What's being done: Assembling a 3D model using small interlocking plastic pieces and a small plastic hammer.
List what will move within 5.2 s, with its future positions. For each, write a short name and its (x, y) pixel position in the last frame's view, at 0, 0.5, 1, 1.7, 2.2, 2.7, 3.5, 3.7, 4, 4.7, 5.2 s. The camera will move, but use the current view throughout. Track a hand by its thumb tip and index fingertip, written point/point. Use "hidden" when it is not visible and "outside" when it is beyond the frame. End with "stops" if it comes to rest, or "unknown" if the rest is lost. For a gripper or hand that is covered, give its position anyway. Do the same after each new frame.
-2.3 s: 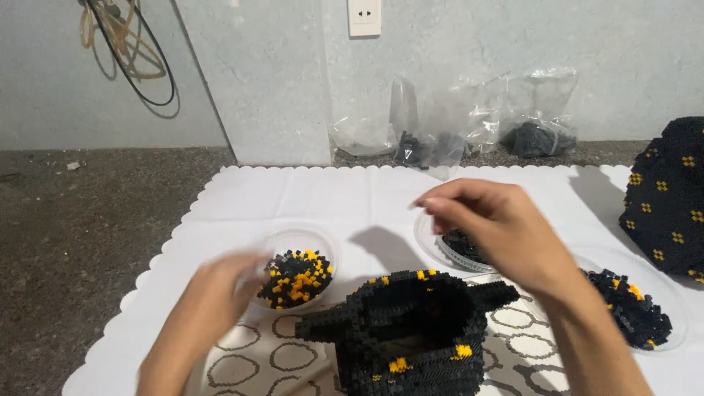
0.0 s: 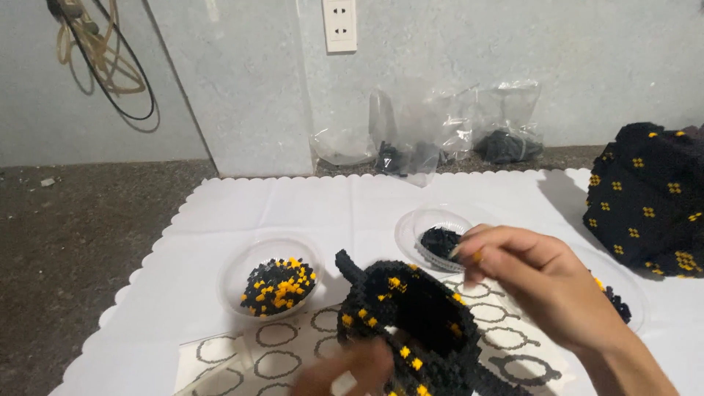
hollow black and yellow brick model: (412, 328) (412, 328) (411, 329) (401, 347) (394, 358) (393, 363) (394, 366) stops
tiny yellow brick: (477, 256) (418, 296) (399, 328) (389, 375) (382, 395) outside outside outside stops
right hand: (478, 260)/(461, 263) (428, 289)/(411, 256) (430, 386)/(403, 320) outside/(397, 327) outside/(393, 345) outside/(389, 353) outside/(388, 362) outside/(388, 364) outside/(387, 366) stops

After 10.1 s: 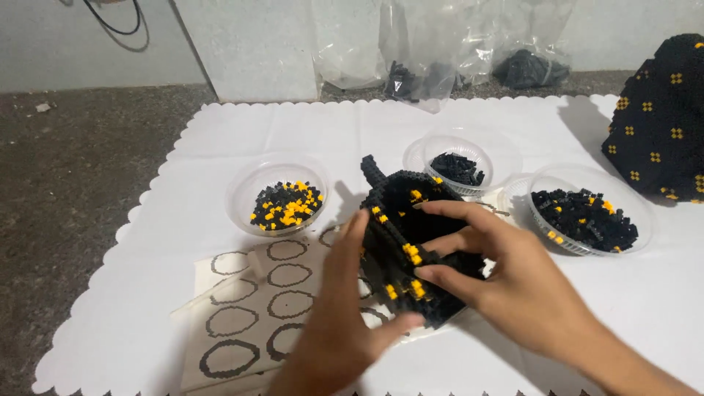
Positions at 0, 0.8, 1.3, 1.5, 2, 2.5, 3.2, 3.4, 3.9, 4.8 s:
small white plastic hammer: (220, 285) (221, 288) (221, 290) (284, 213) (370, 183) (357, 169) (367, 181) (359, 174) (370, 200) (292, 252)
tiny yellow brick: (412, 252) (388, 205) (389, 204) (389, 206) (392, 203) (392, 206) stops
left hand: (420, 313)/(370, 217) (272, 264)/(274, 233) (225, 295)/(236, 278) (262, 238)/(290, 240) (361, 186)/(392, 173) (331, 212)/(385, 179) (357, 197)/(393, 173) (342, 202)/(380, 175) (339, 222)/(378, 190) (288, 267)/(309, 244)
right hand: (424, 277)/(421, 207) (431, 222)/(414, 181) (425, 195)/(394, 171) (431, 193)/(401, 166) (456, 171)/(433, 162) (456, 169)/(432, 161) (453, 170)/(430, 162) (454, 169)/(429, 163) (450, 171)/(427, 164) (551, 190)/(544, 176)

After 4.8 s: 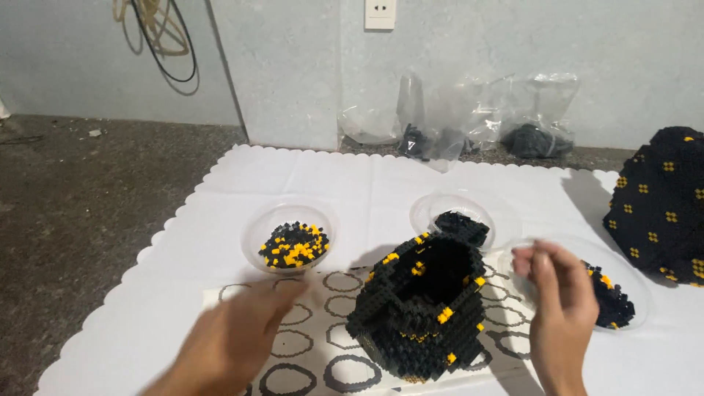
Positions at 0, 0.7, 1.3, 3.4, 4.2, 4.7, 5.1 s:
hollow black and yellow brick model: (421, 306) (412, 301) (374, 279) (395, 281) (385, 286) (389, 294) (407, 302)
small white plastic hammer: (297, 288) (265, 329) stops
tiny black brick: hidden hidden hidden hidden hidden (513, 199) (471, 220)
left hand: (293, 301)/(314, 282) (396, 326)/(376, 241) (368, 306)/(345, 255) (386, 308)/(370, 235) (375, 314)/(354, 236) (378, 324)/(356, 240) (373, 306)/(360, 254)
right hand: (536, 259)/(532, 245) (415, 327)/(467, 272) (414, 388)/(442, 293) (472, 327)/(458, 325) (465, 237)/(462, 228) (510, 195)/(512, 191) (476, 224)/(472, 219)

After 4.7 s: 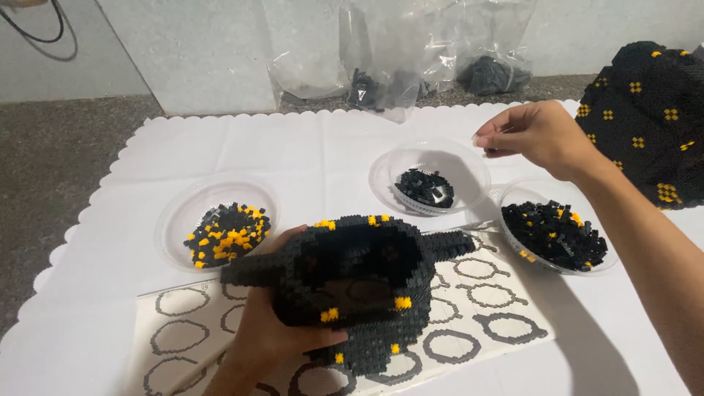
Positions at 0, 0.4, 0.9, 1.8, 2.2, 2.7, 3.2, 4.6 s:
hollow black and yellow brick model: (352, 291) (375, 306) (372, 316) (369, 319) (363, 320) stops
tiny black brick: (482, 147) (440, 184) (373, 281) (368, 290) (359, 289) (358, 293) (358, 291) (348, 288)
left hand: (343, 333)/(302, 231) (332, 318)/(305, 256) (334, 335)/(310, 268) (349, 361)/(310, 274) (327, 345)/(307, 272) (287, 325)/(309, 271) (291, 323)/(309, 269) (349, 356)/(304, 272)
right hand: (478, 143)/(480, 138) (447, 187)/(441, 182) (382, 289)/(376, 268) (381, 305)/(373, 288) (376, 302)/(367, 287) (365, 304)/(377, 302) (371, 300)/(378, 301) (361, 304)/(380, 309)

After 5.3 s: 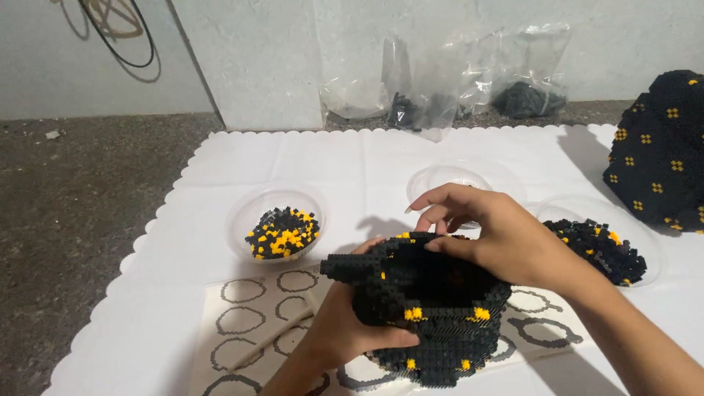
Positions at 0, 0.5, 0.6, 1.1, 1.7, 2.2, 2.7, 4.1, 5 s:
small white plastic hammer: (275, 333) (240, 286) (232, 276) (394, 230) (412, 217) (416, 217) (403, 222) (407, 206) (266, 283)
left hand: (414, 340)/(384, 244) (234, 330)/(241, 330) (219, 291)/(228, 304) (318, 247)/(344, 244) (352, 231)/(359, 245) (362, 229)/(357, 247) (357, 232)/(349, 248) (358, 228)/(361, 253) (228, 308)/(239, 288)
right hand: (432, 246)/(416, 213) (454, 258)/(411, 223) (458, 257)/(411, 220) (455, 251)/(415, 211) (464, 242)/(426, 207) (513, 185)/(476, 177) (579, 144)/(547, 136) (523, 157)/(504, 156) (478, 210)/(467, 209)

